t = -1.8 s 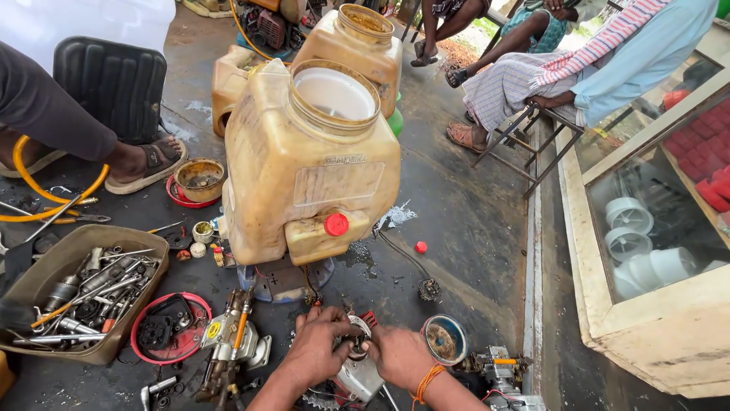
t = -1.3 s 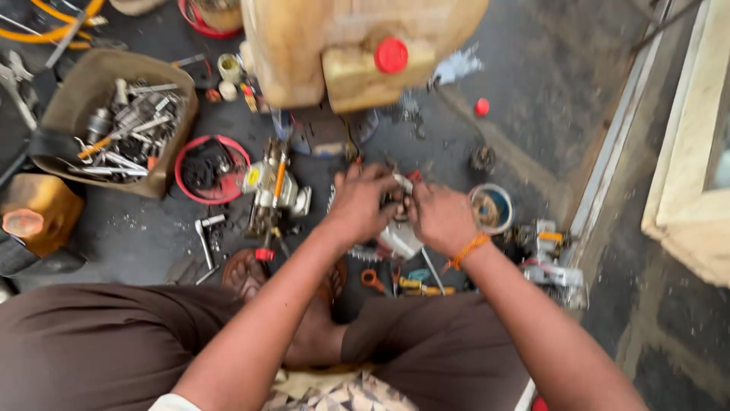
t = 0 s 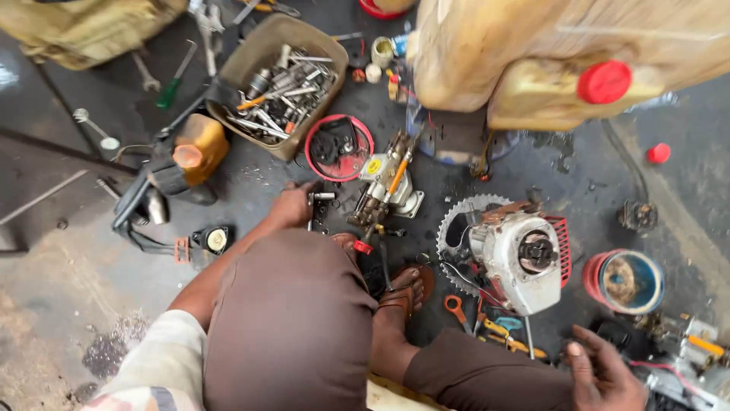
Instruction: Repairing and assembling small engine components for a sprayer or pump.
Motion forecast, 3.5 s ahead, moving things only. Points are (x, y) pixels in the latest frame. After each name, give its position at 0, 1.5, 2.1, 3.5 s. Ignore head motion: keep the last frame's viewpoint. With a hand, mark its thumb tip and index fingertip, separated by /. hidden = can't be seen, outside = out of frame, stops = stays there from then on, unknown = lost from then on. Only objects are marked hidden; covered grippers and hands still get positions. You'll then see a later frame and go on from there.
steel ratchet wrench with socket: (313, 205) outside outside (614, 297)
left hand: (309, 205)/(314, 182) outside outside (558, 304)/(561, 230)
right hand: (571, 345)/(578, 330) outside outside (613, 318)/(617, 285)

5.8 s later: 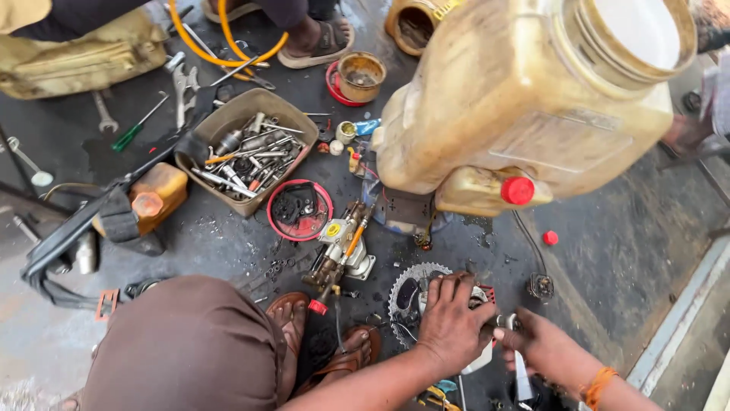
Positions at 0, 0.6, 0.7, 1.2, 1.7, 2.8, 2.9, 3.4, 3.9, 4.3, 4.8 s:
steel ratchet wrench with socket: (514, 340) (508, 337) (504, 326) (535, 315) (515, 343) (514, 354) (514, 343) (512, 301) (510, 304) (501, 333) (519, 301)
left hand: (492, 338)/(490, 318) (495, 337)/(489, 318) (493, 338)/(488, 319) (493, 342)/(488, 320) (494, 345)/(489, 322) (497, 347)/(493, 325) (497, 343)/(489, 316) (467, 329)/(485, 294) (473, 330)/(484, 292) (478, 335)/(480, 310) (485, 341)/(490, 312)
right hand: (500, 342)/(503, 334) (499, 339)/(504, 335) (504, 340)/(510, 323) (509, 351)/(508, 328) (511, 353)/(507, 333) (496, 339)/(502, 345) (496, 342)/(507, 336) (509, 336)/(492, 306) (492, 329)/(493, 302) (492, 330)/(497, 309) (500, 331)/(501, 311)

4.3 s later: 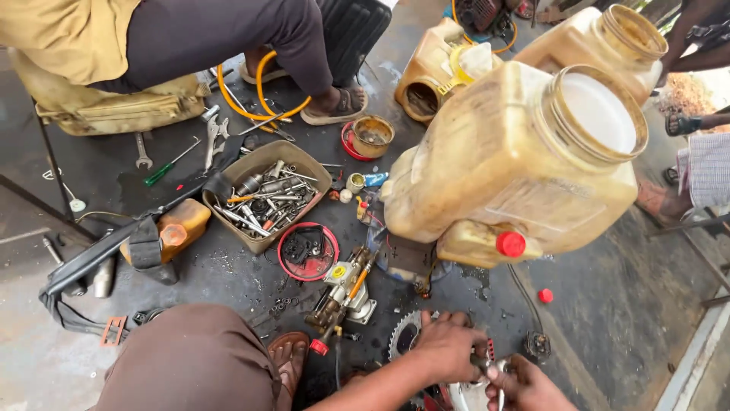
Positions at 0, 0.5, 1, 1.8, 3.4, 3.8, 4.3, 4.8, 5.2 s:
steel ratchet wrench with socket: (500, 377) (517, 345) (494, 365) (507, 365) hidden (510, 365) (513, 353) (510, 351) (524, 366)
left hand: (477, 376)/(479, 351) (484, 382)/(489, 353) (482, 380)/(485, 353) (487, 380)/(491, 357) (486, 387)/(492, 363) (493, 373)/(495, 350) (494, 363)/(497, 343) (493, 360)/(498, 341) (496, 380)/(498, 342)
right hand: (491, 373)/(496, 353) (499, 374)/(500, 354) (499, 378)/(502, 362) (505, 383)/(507, 357) unknown

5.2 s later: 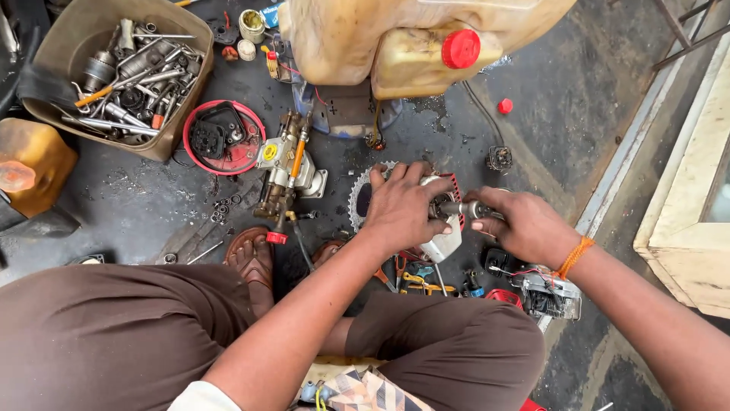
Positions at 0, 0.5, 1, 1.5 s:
steel ratchet wrench with socket: (476, 210) (476, 220) (472, 220) (493, 231)
right hand: (474, 229)/(469, 200) (478, 232)/(466, 211) (465, 233)/(471, 222) (472, 219)/(478, 214)

